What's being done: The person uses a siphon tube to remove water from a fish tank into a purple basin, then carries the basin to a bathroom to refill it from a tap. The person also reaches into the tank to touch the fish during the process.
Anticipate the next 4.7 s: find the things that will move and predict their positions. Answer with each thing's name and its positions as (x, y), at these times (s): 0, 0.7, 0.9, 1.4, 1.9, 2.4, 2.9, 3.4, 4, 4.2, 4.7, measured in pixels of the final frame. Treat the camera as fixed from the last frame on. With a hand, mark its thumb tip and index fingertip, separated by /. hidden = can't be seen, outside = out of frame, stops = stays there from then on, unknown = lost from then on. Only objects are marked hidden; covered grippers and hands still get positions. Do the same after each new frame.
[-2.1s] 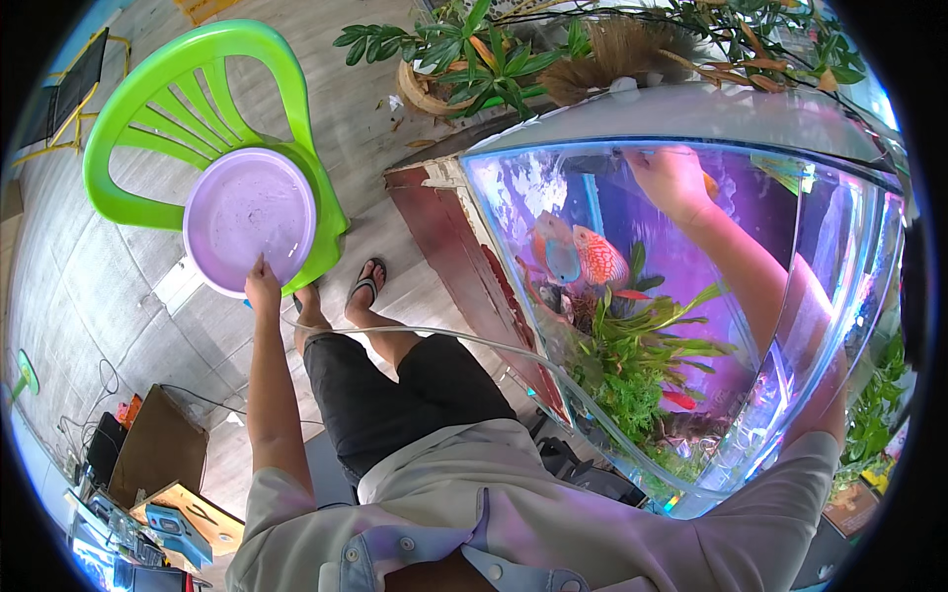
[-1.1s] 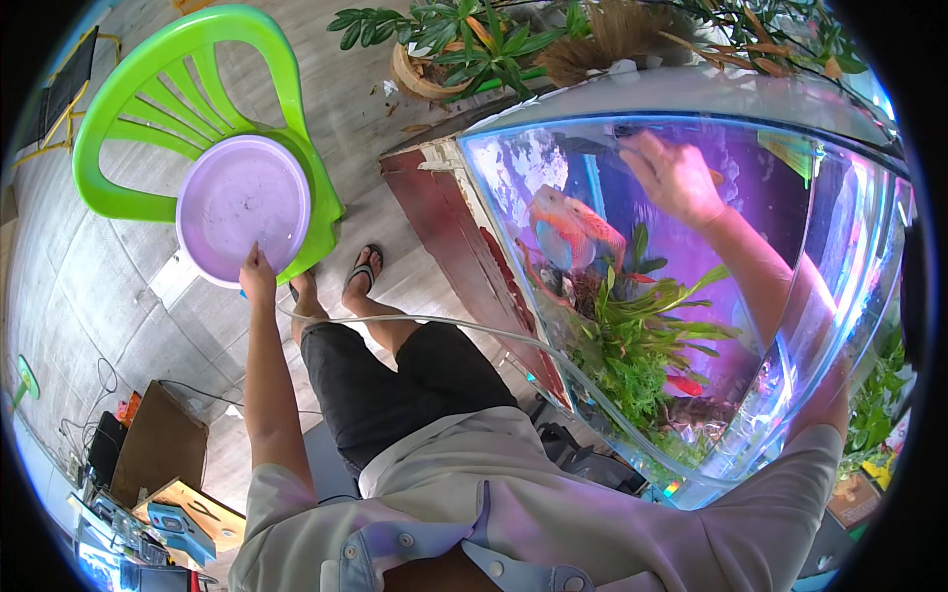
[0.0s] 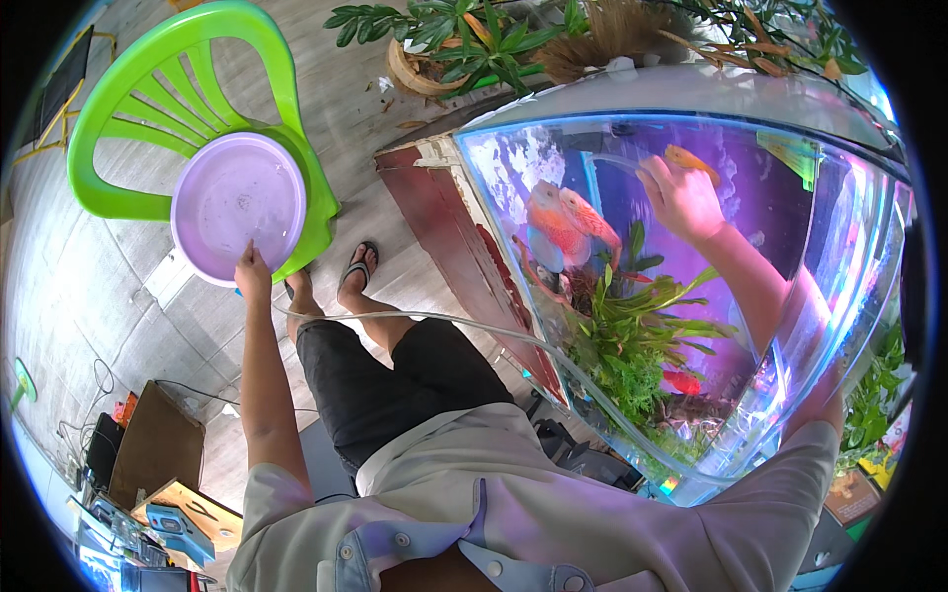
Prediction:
clear siphon tube: (504, 329) (506, 327) (503, 328) (503, 301) (519, 304) (526, 313) (522, 304) (526, 305) (528, 298) (524, 296) (524, 313)
right hand: (643, 176)/(649, 170) (643, 167)/(652, 167) (644, 165)/(652, 165) (638, 167)/(647, 168) (631, 157)/(610, 180) (639, 169)/(615, 182) (658, 153)/(622, 168) (621, 186)/(618, 194) (655, 140)/(651, 138) (646, 127)/(647, 120) (615, 110)/(617, 105)

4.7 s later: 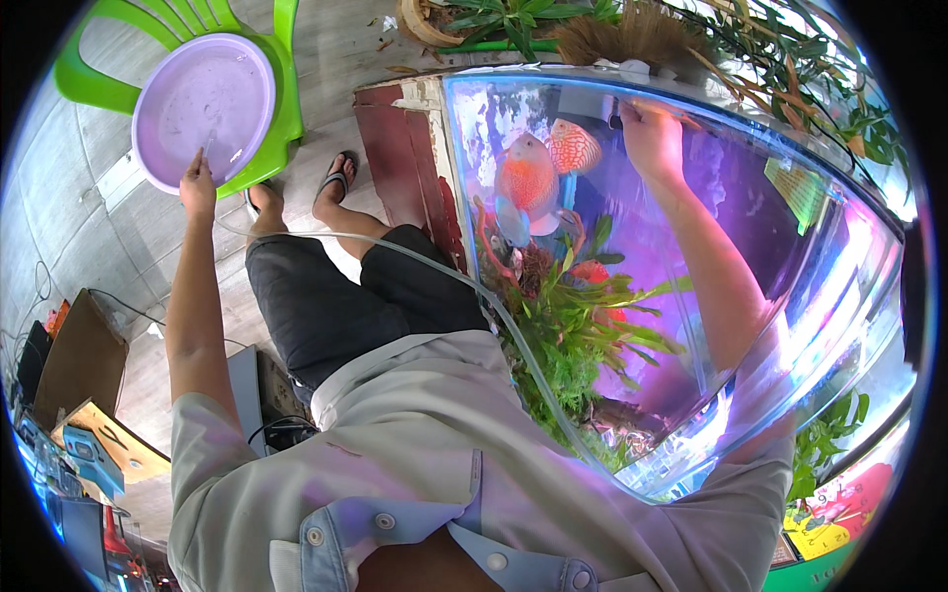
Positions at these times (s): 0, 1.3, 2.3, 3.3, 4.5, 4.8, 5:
right hand: (619, 105)/(623, 101) (638, 102)/(639, 114) (645, 103)/(642, 112) (631, 122)/(608, 119) (620, 142)/(601, 143) (619, 148)/(604, 150) (618, 156)/(606, 156)

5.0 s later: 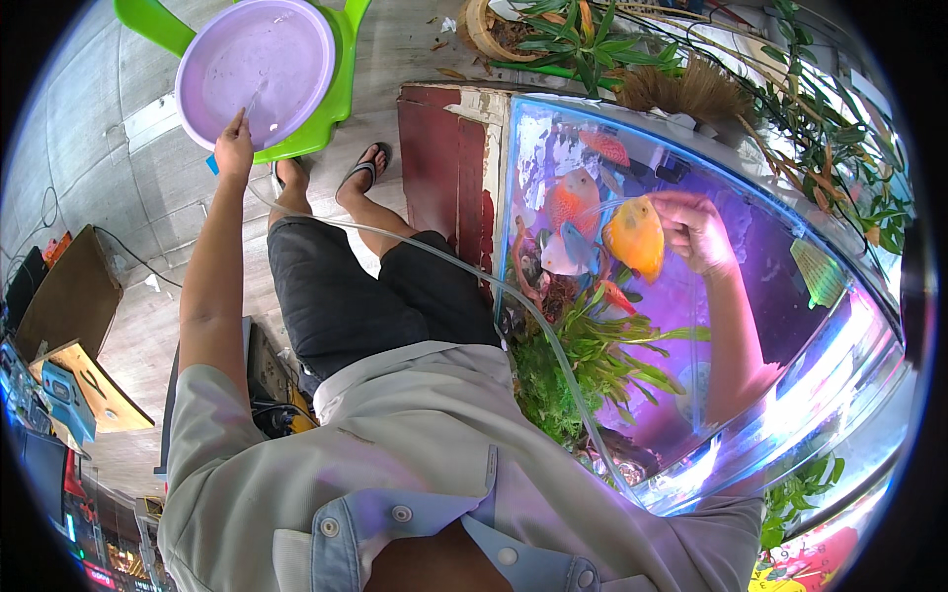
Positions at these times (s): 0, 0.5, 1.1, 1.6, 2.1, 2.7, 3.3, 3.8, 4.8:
right hand: (658, 205)/(646, 202) (643, 211)/(626, 205) (635, 180)/(622, 175) (637, 182)/(622, 179) (667, 192)/(651, 192) (654, 178)/(636, 176) (623, 171)/(606, 168) (628, 164)/(611, 162) (600, 181)/(593, 176)

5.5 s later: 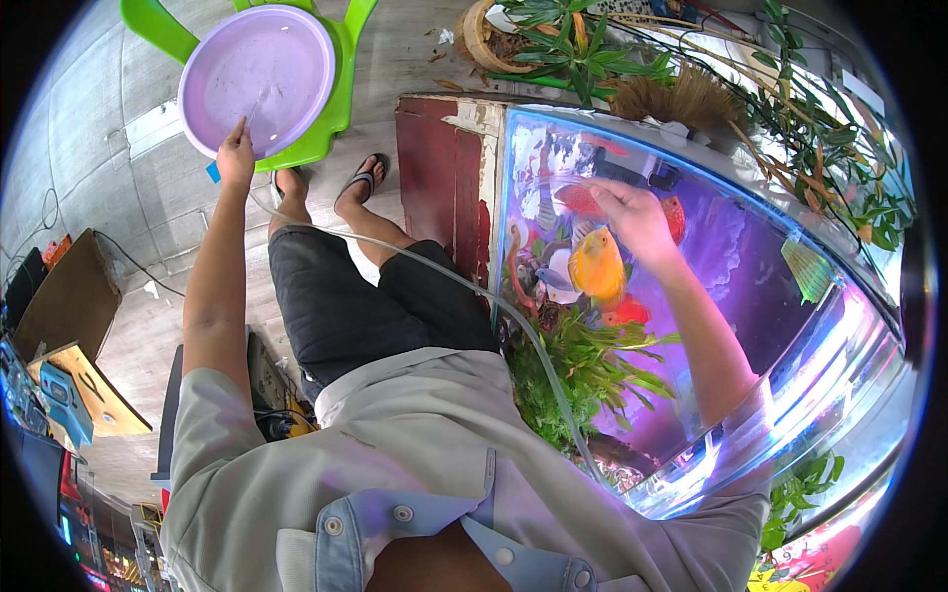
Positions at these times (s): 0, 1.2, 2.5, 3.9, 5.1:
clear siphon tube: (493, 297) (495, 297) (495, 303) (432, 273) (434, 250)
left hand: (247, 128)/(245, 118) (246, 129)/(245, 118) (245, 129)/(243, 118) (250, 128)/(246, 118) (241, 137)/(244, 145)
right hand: (594, 193)/(588, 186) (649, 181)/(643, 182) (680, 178)/(680, 177) (652, 190)/(653, 182) (636, 218)/(634, 227)

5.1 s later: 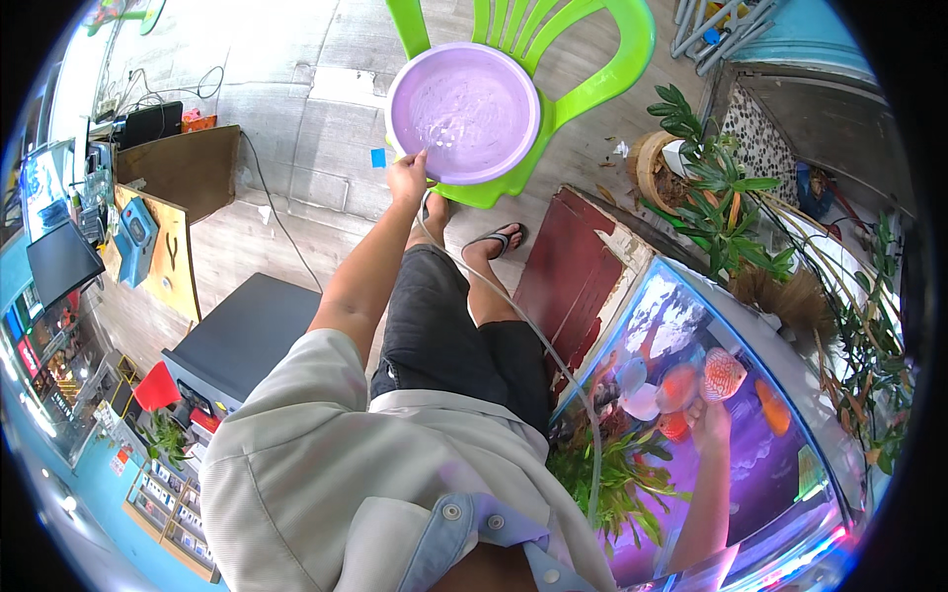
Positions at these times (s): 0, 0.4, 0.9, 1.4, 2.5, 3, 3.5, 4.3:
clear siphon tube: (541, 336) (536, 341) (548, 330) (547, 335) (568, 389) (573, 385) (573, 385) (580, 389)
right hand: (706, 384)/(701, 391) (698, 388)/(694, 384) (696, 387)/(688, 389) (692, 395)/(688, 392) (704, 403)/(677, 403) (710, 390)/(690, 381) (659, 401)/(655, 414) (698, 428)/(695, 417)

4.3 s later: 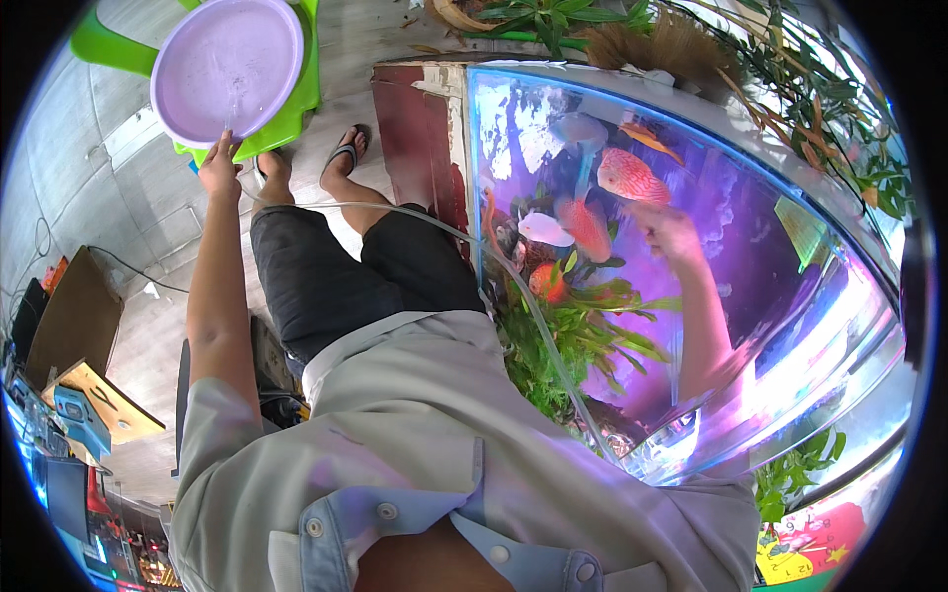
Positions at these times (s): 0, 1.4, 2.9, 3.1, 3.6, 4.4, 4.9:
right hand: (638, 223)/(629, 213) (723, 181)/(706, 195) (707, 175)/(691, 203) (705, 166)/(688, 197) (690, 172)/(680, 203) (620, 106)/(613, 107) (575, 96)/(566, 99)

